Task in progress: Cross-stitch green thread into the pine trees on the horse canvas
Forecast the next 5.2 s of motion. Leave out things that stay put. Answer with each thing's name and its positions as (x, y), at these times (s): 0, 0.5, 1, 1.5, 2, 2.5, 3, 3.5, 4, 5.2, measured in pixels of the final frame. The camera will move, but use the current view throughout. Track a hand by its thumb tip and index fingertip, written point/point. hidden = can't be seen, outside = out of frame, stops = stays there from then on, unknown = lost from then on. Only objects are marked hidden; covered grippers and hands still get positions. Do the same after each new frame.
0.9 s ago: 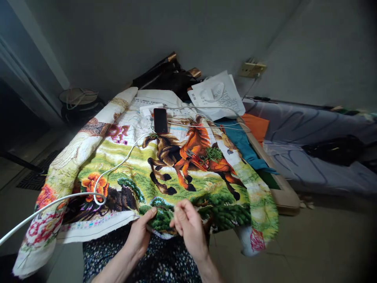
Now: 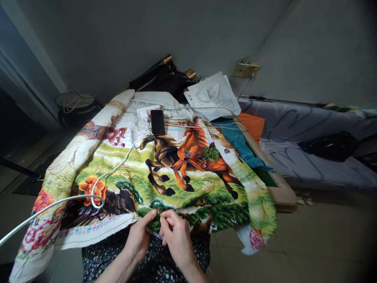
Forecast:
needle with green thread: (160, 215) (160, 218) (160, 218) (159, 216) (160, 202) (187, 195) (161, 217) (160, 215) (159, 218) (182, 204)
right hand: (161, 216)/(158, 222) (161, 218)/(158, 224) (161, 217)/(158, 225) (160, 215)/(158, 221) (165, 198)/(160, 204) (190, 181)/(190, 185) (164, 216)/(159, 220) (163, 216)/(157, 220) (159, 218)/(158, 225) (183, 194)/(185, 204)

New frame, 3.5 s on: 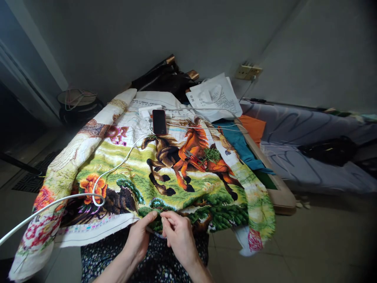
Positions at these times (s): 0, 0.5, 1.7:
needle with green thread: (160, 215) (159, 217) (183, 203)
right hand: (163, 216)/(157, 219) (159, 217)/(158, 224) (184, 194)/(185, 204)

